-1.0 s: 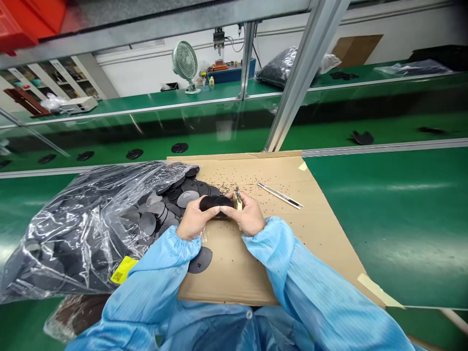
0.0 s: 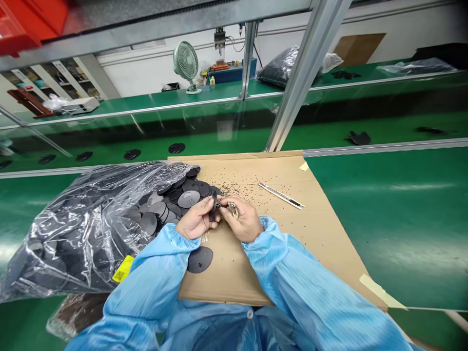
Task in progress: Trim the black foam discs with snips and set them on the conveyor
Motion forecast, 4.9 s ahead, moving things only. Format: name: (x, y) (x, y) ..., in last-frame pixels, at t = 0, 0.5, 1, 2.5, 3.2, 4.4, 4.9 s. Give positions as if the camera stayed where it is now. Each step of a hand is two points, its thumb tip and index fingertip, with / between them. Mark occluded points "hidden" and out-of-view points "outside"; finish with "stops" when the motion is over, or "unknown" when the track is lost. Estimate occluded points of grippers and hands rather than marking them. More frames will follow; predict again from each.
stack of black foam discs: (214, 206) (210, 204) (215, 210) (221, 144) stops
snips with cream handles: (233, 210) (237, 200) (240, 211) (255, 195) (252, 193) (235, 205) (240, 197)
single black foam disc: (200, 259) (200, 259) (200, 259) (200, 259) (218, 211) hidden hidden
left hand: (215, 201)/(220, 198) (216, 206)/(204, 203) (217, 211)/(211, 212) (219, 222)/(217, 205) (231, 208)/(228, 195) (226, 206)/(226, 211) (230, 208)/(228, 212)
right hand: (223, 207)/(220, 205) (225, 202)/(224, 203) (228, 206)/(226, 202) (246, 187)/(243, 187) (241, 190)/(240, 188) (226, 205)/(223, 204) (229, 196)/(228, 198)

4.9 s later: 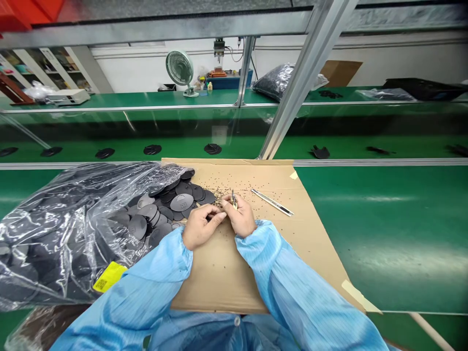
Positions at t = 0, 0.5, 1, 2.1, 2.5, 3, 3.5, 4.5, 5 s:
snips with cream handles: (234, 202) (232, 201) (243, 202) (242, 200) (246, 197) (248, 197) (253, 199) (247, 201) (242, 199)
left hand: (224, 213)/(222, 217) (224, 215)/(222, 218) (212, 203)/(213, 208) (215, 206)/(215, 209) (215, 206)/(214, 209) (216, 207)/(215, 210) stops
right hand: (223, 201)/(222, 202) (222, 202)/(223, 207) (232, 197)/(232, 202) (231, 197)/(229, 201) (236, 194)/(234, 196) (238, 193)/(238, 197) (240, 194)/(240, 199) (235, 197)/(235, 200) (231, 198)/(230, 201)

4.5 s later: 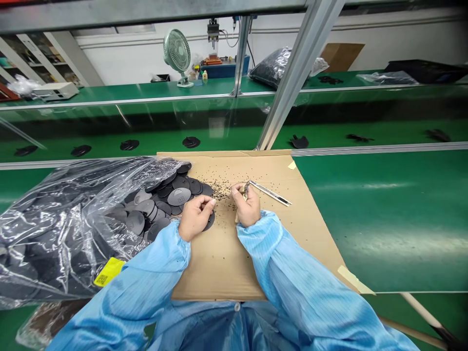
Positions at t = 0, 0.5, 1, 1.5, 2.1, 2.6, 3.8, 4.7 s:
snips with cream handles: (245, 192) (240, 191) (240, 191) (241, 191) (240, 190) (239, 189) (230, 197) (229, 198)
right hand: (233, 189)/(232, 192) (228, 190)/(228, 194) (229, 189)/(228, 192) (230, 190)/(230, 193) (228, 190)/(228, 193) (228, 190)/(228, 193) (219, 199)/(220, 198) (218, 201)/(219, 198)

